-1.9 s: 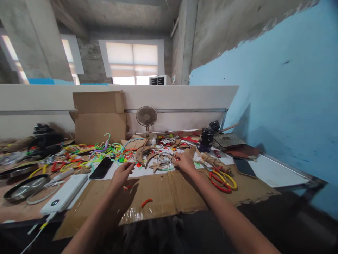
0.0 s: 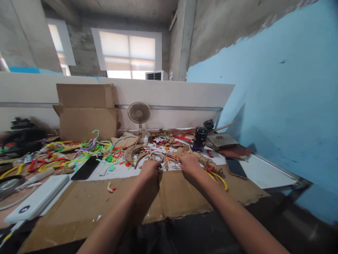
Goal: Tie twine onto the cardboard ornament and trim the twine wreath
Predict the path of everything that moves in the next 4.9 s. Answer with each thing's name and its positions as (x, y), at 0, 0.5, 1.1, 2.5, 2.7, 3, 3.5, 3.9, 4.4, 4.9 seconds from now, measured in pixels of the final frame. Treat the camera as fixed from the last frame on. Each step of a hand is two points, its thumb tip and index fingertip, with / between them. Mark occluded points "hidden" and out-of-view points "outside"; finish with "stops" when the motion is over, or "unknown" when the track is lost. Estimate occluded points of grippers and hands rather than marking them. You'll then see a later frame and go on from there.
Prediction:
pink utility knife: hidden hidden (196, 146) (170, 163) (169, 163) stops
left hand: (157, 171)/(162, 170) (158, 165)/(161, 167) (159, 167)/(162, 168) (160, 159)/(161, 162) (161, 160)/(162, 163) (164, 160)/(165, 163) stops
right hand: (182, 162)/(179, 162) (191, 154)/(186, 157) (196, 141)/(197, 143) (168, 160)/(167, 165) (167, 159)/(166, 164) stops

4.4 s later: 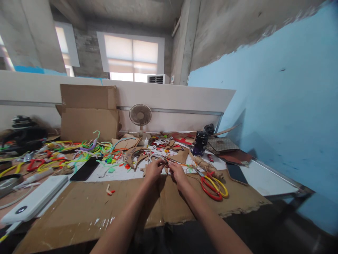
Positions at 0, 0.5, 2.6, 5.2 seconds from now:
cardboard crescent printed MADE IN: (131, 152) (131, 152) hidden (140, 162)
pink utility knife: (168, 164) (167, 164) (181, 177) (181, 177)
right hand: (166, 160)/(166, 168) (166, 161)/(167, 168) (149, 160)/(151, 161) (144, 173)/(143, 170)

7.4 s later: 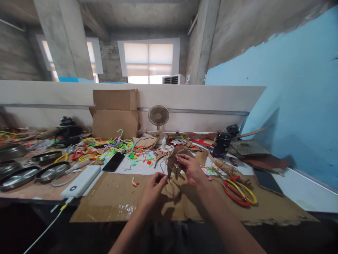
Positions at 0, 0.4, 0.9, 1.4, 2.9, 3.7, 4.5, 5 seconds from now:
cardboard crescent printed MADE IN: (174, 155) (171, 159) (161, 160) (157, 163) (161, 156) (161, 157) (162, 146) (171, 140)
twine-wrapped star with string: hidden hidden (173, 188) (166, 196) (179, 210) (171, 205) (160, 199) (173, 201)
left hand: (168, 175)/(166, 179) (169, 178)/(166, 178) (166, 181)/(158, 183) (163, 187)/(156, 188) (167, 183)/(159, 182) (170, 186)/(162, 185) (163, 166)/(158, 164) (168, 162)/(163, 160)

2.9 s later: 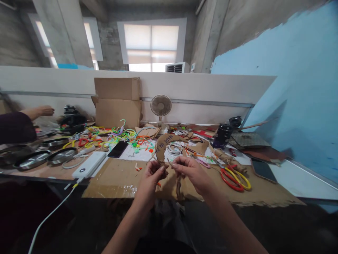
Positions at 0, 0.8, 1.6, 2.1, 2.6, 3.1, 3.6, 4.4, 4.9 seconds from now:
cardboard crescent printed MADE IN: (163, 143) (163, 144) (165, 133) (173, 127) (169, 129) (164, 128) (165, 130) (163, 133) (159, 132)
twine-wrapped star with string: (178, 188) (171, 184) (162, 178) (173, 180) (171, 172) (166, 160) (162, 159) stops
left hand: (168, 166)/(160, 166) (171, 169)/(163, 169) (165, 152)/(160, 150) (170, 148)/(164, 146) (167, 147)/(162, 146) (167, 141)/(161, 142) (161, 142)/(159, 142) (158, 147)/(156, 146) (158, 143)/(154, 145)
right hand: (170, 166)/(174, 169) (170, 172)/(171, 175) (166, 172)/(167, 166) (169, 161)/(169, 155) (166, 153)/(168, 151) (166, 146)/(164, 144) (162, 146)/(161, 146) (161, 151)/(159, 150) (164, 154)/(160, 154)

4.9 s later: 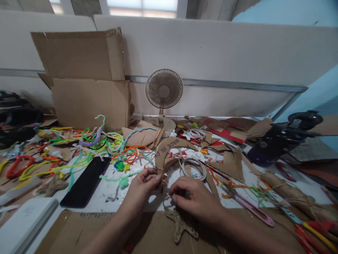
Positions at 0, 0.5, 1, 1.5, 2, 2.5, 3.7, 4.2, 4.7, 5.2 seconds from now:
cardboard crescent printed MADE IN: (165, 147) (160, 147) (160, 147) (161, 147) (155, 146) (151, 145) (147, 148) (147, 149) stops
twine-wrapped star with string: (180, 224) (181, 217) (181, 217) (181, 217) (181, 217) (181, 219) stops
left hand: (165, 176)/(156, 174) (164, 175)/(153, 172) (165, 175)/(154, 173) (166, 177)/(159, 168) (166, 177)/(159, 168) (166, 178)/(158, 171) (168, 181)/(165, 172) (169, 182)/(168, 172) (168, 175)/(166, 171) (166, 175)/(163, 173)
right hand: (176, 194)/(170, 196) (189, 171)/(186, 170) (188, 170)/(181, 166) (176, 162)/(176, 162) (179, 161)/(176, 163) (168, 175)/(173, 174) (167, 180)/(170, 182) stops

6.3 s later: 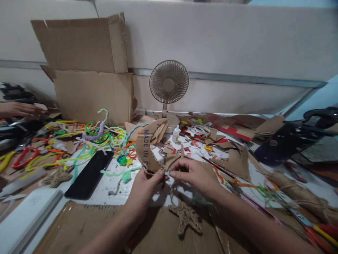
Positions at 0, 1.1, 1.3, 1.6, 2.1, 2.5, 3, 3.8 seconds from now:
cardboard crescent printed MADE IN: (144, 143) (143, 141) (142, 142) (143, 140) (143, 144) (139, 143) (135, 141) (134, 142)
pink utility knife: (257, 207) (257, 207) (257, 207) (257, 207) (261, 192) (199, 185) (178, 180) (182, 181)
right hand: (170, 175)/(171, 175) (205, 155)/(202, 156) (228, 156)/(223, 156) (258, 189)/(252, 188) (254, 188)/(252, 190) (199, 187)/(198, 190) (176, 186)/(176, 190) (176, 183)/(175, 181)

